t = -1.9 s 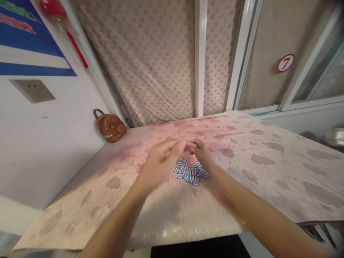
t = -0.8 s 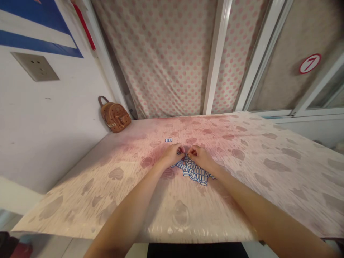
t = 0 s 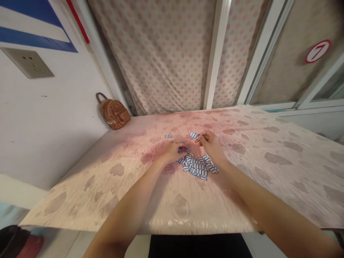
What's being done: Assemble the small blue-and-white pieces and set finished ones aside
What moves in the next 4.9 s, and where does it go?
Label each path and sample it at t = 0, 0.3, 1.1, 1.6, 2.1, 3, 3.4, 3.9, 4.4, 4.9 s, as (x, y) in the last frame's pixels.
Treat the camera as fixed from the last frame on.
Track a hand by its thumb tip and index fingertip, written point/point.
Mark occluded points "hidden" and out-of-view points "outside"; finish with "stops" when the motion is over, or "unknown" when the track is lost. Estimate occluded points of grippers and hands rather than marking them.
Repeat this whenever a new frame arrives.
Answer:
blue-and-white label strip stack: (194, 135) (194, 135) (189, 138) (188, 138) (189, 137) (190, 137) (190, 138) (189, 136) (189, 138) (174, 130)
left hand: (186, 154)/(188, 150) (187, 154)/(187, 151) (187, 137)/(185, 139) (188, 138)/(184, 136) (187, 136)/(187, 137) (186, 135)/(188, 134) (187, 136)/(188, 135) (187, 136)/(187, 136) (187, 136)/(187, 137) (173, 129)/(173, 131)
right hand: (199, 135)/(199, 137) (198, 134)/(199, 137) (194, 138)/(193, 139) (192, 138)/(192, 138) (191, 141)/(191, 132) (193, 141)/(186, 134) (193, 142)/(186, 135) (192, 139)/(192, 139) (194, 136)/(194, 142) (190, 152)/(187, 152)

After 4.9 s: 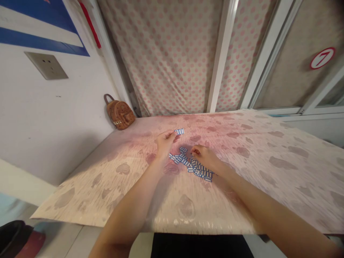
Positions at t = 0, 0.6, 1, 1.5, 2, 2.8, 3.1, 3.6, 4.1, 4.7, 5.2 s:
blue-and-white label strip stack: (180, 132) (174, 129) (181, 136) (195, 146) (190, 142) (194, 141) (195, 141) (195, 142) (186, 138) (187, 139) (190, 141)
blue-and-white label strip: (183, 150) (181, 148) (193, 150) (199, 148) (198, 144) hidden hidden hidden hidden hidden hidden
blue-and-white label strip: hidden hidden hidden hidden hidden hidden hidden hidden (195, 157) (196, 149) (197, 146)
left hand: (179, 131)/(179, 133) (172, 128)/(173, 129) (180, 134)/(180, 136) (194, 145)/(193, 146) (188, 142)/(188, 143) (193, 141)/(195, 141) (195, 141)/(196, 141) (195, 141)/(195, 142) (185, 137)/(185, 138) (186, 139)/(186, 140) (188, 141)/(189, 141)
right hand: (194, 153)/(191, 154) (183, 150)/(184, 147) (197, 148)/(196, 153) (201, 146)/(200, 150) (203, 143)/(204, 147) (200, 142)/(201, 144) (200, 142)/(202, 144) (200, 142)/(202, 144) (195, 159)/(195, 156) (198, 150)/(196, 151) (199, 144)/(197, 146)

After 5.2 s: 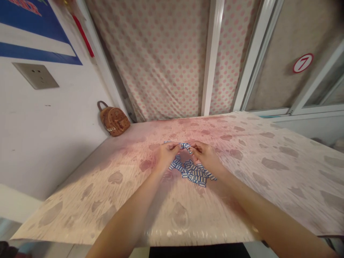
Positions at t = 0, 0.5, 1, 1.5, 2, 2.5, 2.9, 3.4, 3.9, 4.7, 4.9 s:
left hand: (182, 146)/(183, 146) (185, 148)/(187, 148) (189, 148)/(189, 148) (188, 147)/(189, 148) (185, 142)/(187, 144) (184, 142)/(187, 144) (187, 145)/(188, 144) (187, 148)/(188, 140) (188, 146)/(188, 145) stops

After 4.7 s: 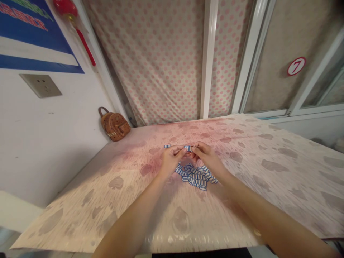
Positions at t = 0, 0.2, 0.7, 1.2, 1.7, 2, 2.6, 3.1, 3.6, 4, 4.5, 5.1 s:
blue-and-white label strip stack: (188, 148) (188, 149) (186, 149) (180, 146) (180, 145) (179, 146) (182, 148) (185, 153) (188, 153) (186, 150) stops
blue-and-white label strip: hidden hidden hidden hidden hidden (190, 168) (192, 156) (191, 156) (190, 155) hidden hidden hidden
left hand: (188, 149)/(188, 150) (188, 150)/(188, 151) (183, 149)/(184, 149) (178, 145)/(177, 147) (178, 145)/(177, 146) (178, 145)/(177, 146) (180, 148)/(180, 149) (188, 153)/(189, 155) (188, 152)/(188, 155) (184, 149)/(185, 152) stops
right hand: (191, 147)/(193, 152) (191, 148)/(193, 152) (190, 150)/(191, 154) (196, 172)/(195, 168) (197, 170)/(191, 168) (195, 168)/(191, 168) (193, 153)/(193, 155) (192, 152)/(191, 154) (193, 151)/(190, 152) (191, 153)/(190, 151) (195, 150)/(191, 150) (194, 149)/(193, 149)

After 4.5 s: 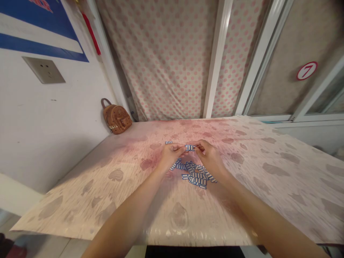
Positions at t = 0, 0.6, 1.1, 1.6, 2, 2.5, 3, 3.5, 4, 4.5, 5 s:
blue-and-white label strip: hidden hidden hidden hidden (191, 165) (190, 163) (194, 146) (193, 146) hidden hidden hidden
left hand: (188, 147)/(188, 149) (188, 147)/(188, 148) (187, 145)/(186, 147) (185, 144)/(184, 145) (183, 143)/(182, 145) (182, 144)/(182, 145) (183, 146)/(184, 147) (185, 147)/(186, 148) (189, 147)/(189, 148) (190, 148)/(190, 149) (187, 145)/(187, 147)
right hand: (197, 148)/(194, 148) (197, 147)/(196, 147) (193, 151)/(189, 142) (194, 149)/(192, 144) (189, 169)/(190, 164) (191, 166)/(190, 166) (193, 148)/(196, 149) (196, 147)/(193, 148) (194, 149)/(196, 151) (194, 149)/(195, 152) (193, 150)/(190, 139)

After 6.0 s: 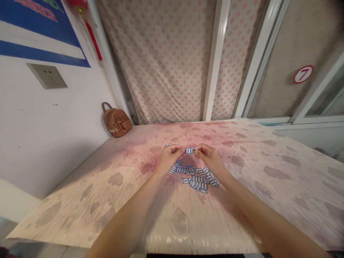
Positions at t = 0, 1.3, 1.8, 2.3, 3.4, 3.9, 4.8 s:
blue-and-white label strip stack: (190, 150) (181, 144) (179, 145) stops
blue-and-white label strip: hidden (192, 169) (192, 169) (192, 169) (188, 160) (193, 161) (192, 152)
left hand: (186, 149)/(186, 150) (177, 144)/(175, 144) (176, 147)/(172, 146) (178, 144)/(173, 143) (191, 165)/(188, 167) (189, 159)/(183, 164) (186, 152)/(185, 156)
right hand: (195, 151)/(195, 154) (203, 144)/(202, 144) (202, 146)/(201, 147) (202, 146)/(201, 146) (192, 160)/(191, 160) (197, 159)/(194, 160) (195, 152)/(197, 154)

